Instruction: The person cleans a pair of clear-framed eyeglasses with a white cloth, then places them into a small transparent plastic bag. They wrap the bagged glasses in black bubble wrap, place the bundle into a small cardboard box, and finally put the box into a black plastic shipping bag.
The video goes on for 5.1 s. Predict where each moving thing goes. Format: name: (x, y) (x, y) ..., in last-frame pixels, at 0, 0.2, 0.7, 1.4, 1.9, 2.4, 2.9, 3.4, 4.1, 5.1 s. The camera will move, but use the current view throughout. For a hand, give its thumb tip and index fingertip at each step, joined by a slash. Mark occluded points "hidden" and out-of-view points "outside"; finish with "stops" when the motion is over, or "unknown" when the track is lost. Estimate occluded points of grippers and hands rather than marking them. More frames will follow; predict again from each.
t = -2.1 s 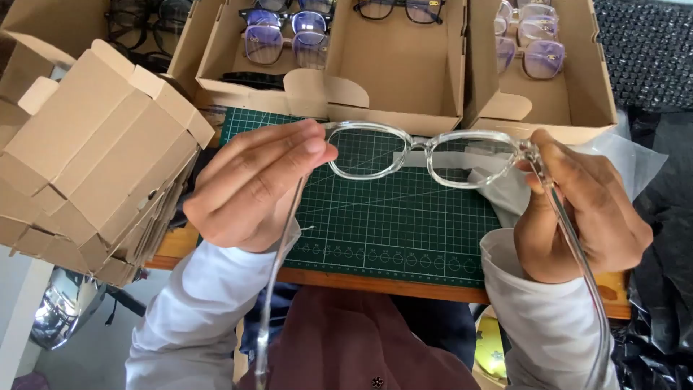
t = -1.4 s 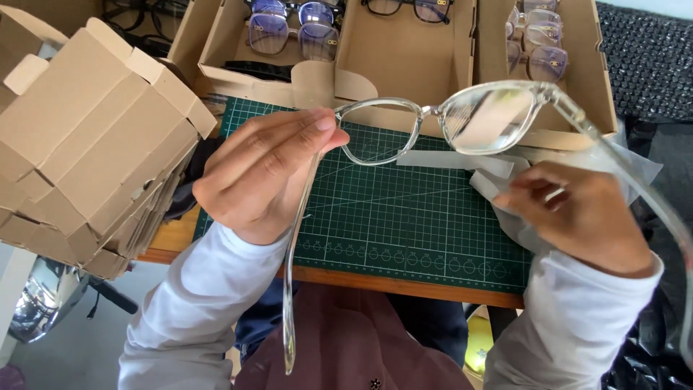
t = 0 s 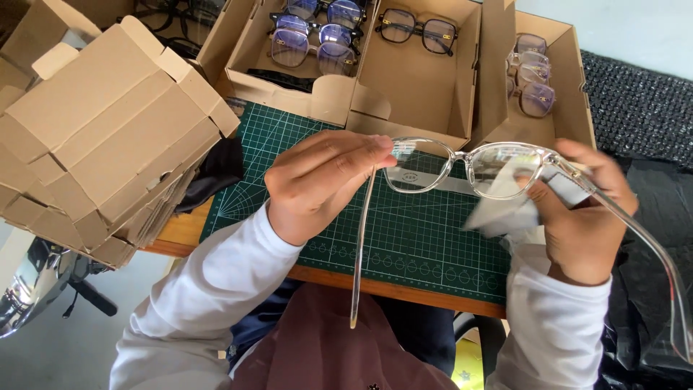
clear-framed eyeglasses: (459, 156) (456, 159) (455, 160) (456, 178) (468, 190) (455, 183) (463, 187) (464, 183) (447, 180) (441, 148)
white cleaning cloth: (520, 206) (502, 210) (496, 203) (531, 201) (519, 197) (507, 192) (508, 197) (533, 201) (503, 198) (491, 197)
left hand: (382, 159)/(388, 152) (387, 162)/(388, 153) (386, 161)/(388, 156) (389, 188)/(392, 171) (399, 208)/(403, 200) (386, 191)/(391, 180) (392, 195)/(403, 184) (392, 190)/(402, 183) (383, 177)/(387, 173) (378, 165)/(366, 156)
right hand: (517, 177)/(560, 145) (512, 183)/(541, 171) (549, 173)/(533, 173) (538, 232)/(554, 194) (536, 195)/(598, 168) (495, 189)/(586, 154) (486, 192)/(579, 153) (529, 188)/(612, 161) (495, 191)/(561, 145) (492, 236)/(518, 152)

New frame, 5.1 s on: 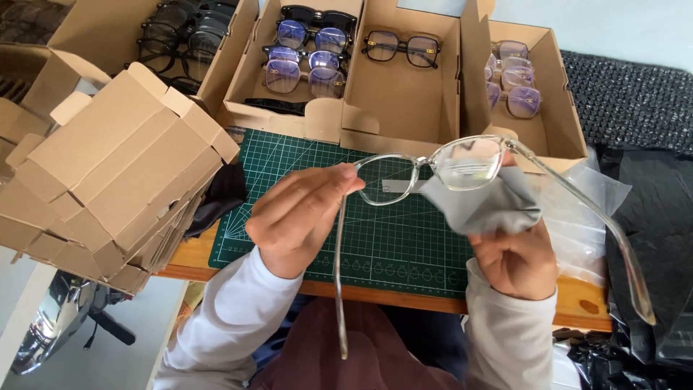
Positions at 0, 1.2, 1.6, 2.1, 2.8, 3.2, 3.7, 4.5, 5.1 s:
clear-framed eyeglasses: (422, 163) (468, 190) (470, 188) (462, 182) (464, 189) (463, 191) (433, 162) (424, 188) (426, 191)
white cleaning cloth: (482, 203) (445, 200) (445, 200) (450, 203) (446, 204) (443, 204) (482, 207) (524, 167) (528, 175)
left hand: (366, 182)/(352, 175) (403, 223)/(418, 223) (403, 224)/(420, 224) (398, 218)/(411, 216) (399, 220)/(411, 219) (400, 222)/(413, 221) (367, 203)/(374, 198) (376, 212)/(367, 193) (374, 217)/(376, 204)
right hand: (486, 241)/(503, 158) (415, 221)/(471, 145) (414, 224)/(465, 149) (435, 206)/(486, 149) (434, 213)/(467, 148) (425, 222)/(459, 148) (451, 212)/(491, 161) (514, 189)/(522, 111) (513, 181)/(530, 122)

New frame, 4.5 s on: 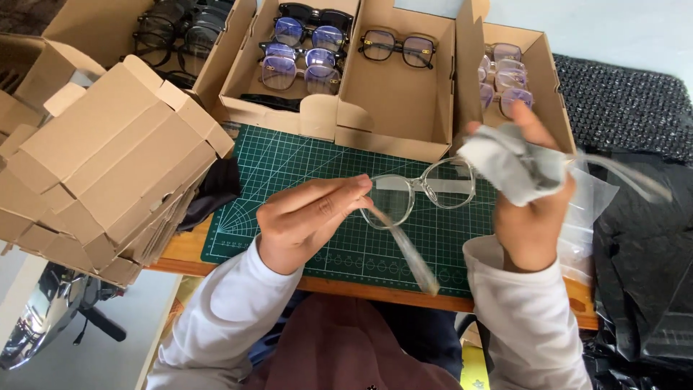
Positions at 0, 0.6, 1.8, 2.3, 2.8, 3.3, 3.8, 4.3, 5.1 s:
clear-framed eyeglasses: (417, 182) (419, 185) (427, 175) (417, 184) (411, 182) (402, 186) (400, 179) (429, 267) (422, 268)
white cleaning cloth: (514, 163) (519, 171) (544, 227) (510, 279) (448, 259) (451, 247) (432, 246) (573, 285) (545, 270)
left hand: (370, 206)/(362, 185) (368, 209)/(370, 196) (380, 213)/(379, 194) (387, 226)/(393, 213) (383, 233)/(388, 222) (386, 226)/(388, 217) (382, 234)/(381, 218) (352, 208)/(365, 162) (348, 233)/(361, 201)
right hand: (505, 184)/(513, 109) (504, 177)/(521, 120) (615, 218)/(604, 193) (470, 274)/(562, 236) (471, 269)/(466, 221) (455, 261)/(470, 209) (438, 254)/(432, 209) (589, 295)/(603, 275) (569, 270)/(540, 240)

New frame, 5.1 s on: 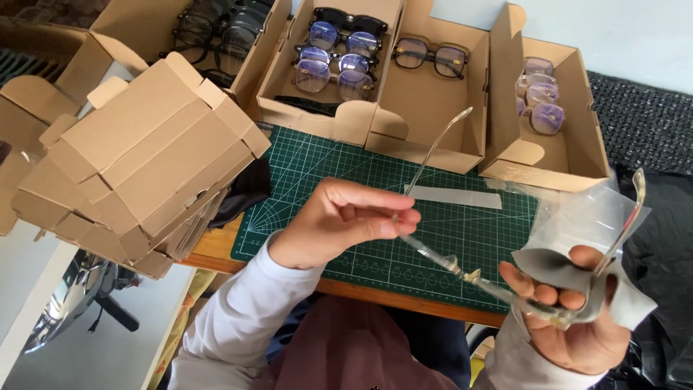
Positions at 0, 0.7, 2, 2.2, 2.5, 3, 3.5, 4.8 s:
clear-framed eyeglasses: (462, 273) (435, 271) (446, 209) (446, 208) (455, 209) (459, 203) (460, 206) (460, 200)
white cleaning cloth: (585, 282) (549, 288) (480, 258) (491, 255) (531, 255) (512, 236) (535, 225) (525, 227)
left hand: (396, 234)/(410, 203) (383, 227)/(397, 195) (374, 185)/(374, 157) (366, 183)/(365, 157) (380, 194)/(371, 171) (386, 191)/(381, 173) (391, 193)/(389, 175) (391, 190)/(389, 173)
right hand: (612, 283)/(580, 252) (523, 240)/(476, 288) (473, 249)/(467, 220) (480, 247)/(483, 228) (510, 264)/(560, 201) (516, 226)/(557, 176) (524, 203)/(587, 170) (517, 211)/(599, 176)

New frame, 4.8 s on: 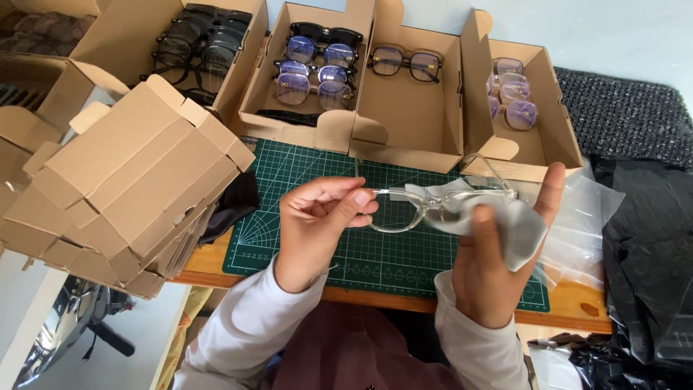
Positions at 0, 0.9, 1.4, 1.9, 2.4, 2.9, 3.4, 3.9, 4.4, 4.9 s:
clear-framed eyeglasses: (431, 203) (435, 186) (454, 197) (452, 195) (455, 202) (424, 194) (428, 215) (444, 232) (440, 216) (440, 193)
white cleaning cloth: (493, 224) (445, 218) (427, 212) (426, 213) (425, 218) (456, 238) (448, 217) stops
left hand: (364, 197)/(362, 181) (366, 185)/(365, 174) (387, 202)/(382, 188) (385, 200)/(380, 187) (387, 203)/(384, 192) (350, 186)/(351, 176) (350, 197)/(354, 184) (373, 214)/(372, 196) (381, 215)/(379, 201) (378, 200)/(385, 187)
right hand: (483, 209)/(559, 170) (445, 220)/(486, 177) (420, 202)/(468, 165) (428, 203)/(463, 164) (424, 208)/(464, 166) (426, 240)/(473, 182) (480, 244)/(508, 185) (540, 245)/(536, 224) (511, 225)/(544, 221) (508, 206)/(514, 211)

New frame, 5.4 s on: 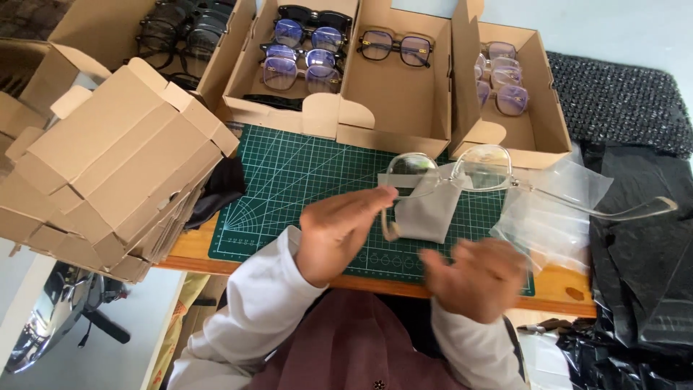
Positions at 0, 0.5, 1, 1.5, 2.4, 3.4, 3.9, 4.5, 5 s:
clear-framed eyeglasses: (445, 181) (457, 180) (492, 157) (402, 202) (412, 190) (420, 240) (423, 205) (431, 217) (448, 237)
left hand: (379, 203)/(396, 199) (406, 226)/(417, 222) (365, 189)/(337, 150) (352, 184)/(339, 161) (346, 195)/(351, 191) (360, 194)/(355, 160) (370, 210)/(378, 213) (394, 236)/(410, 247) (432, 230)/(448, 238)
right hand: (451, 239)/(488, 234) (407, 224)/(416, 217) (440, 263)/(443, 242) (446, 265)/(446, 269) (514, 215)/(514, 203) (505, 193)/(508, 172) (489, 237)/(487, 228) (439, 219)/(435, 219) (461, 239)/(451, 238)

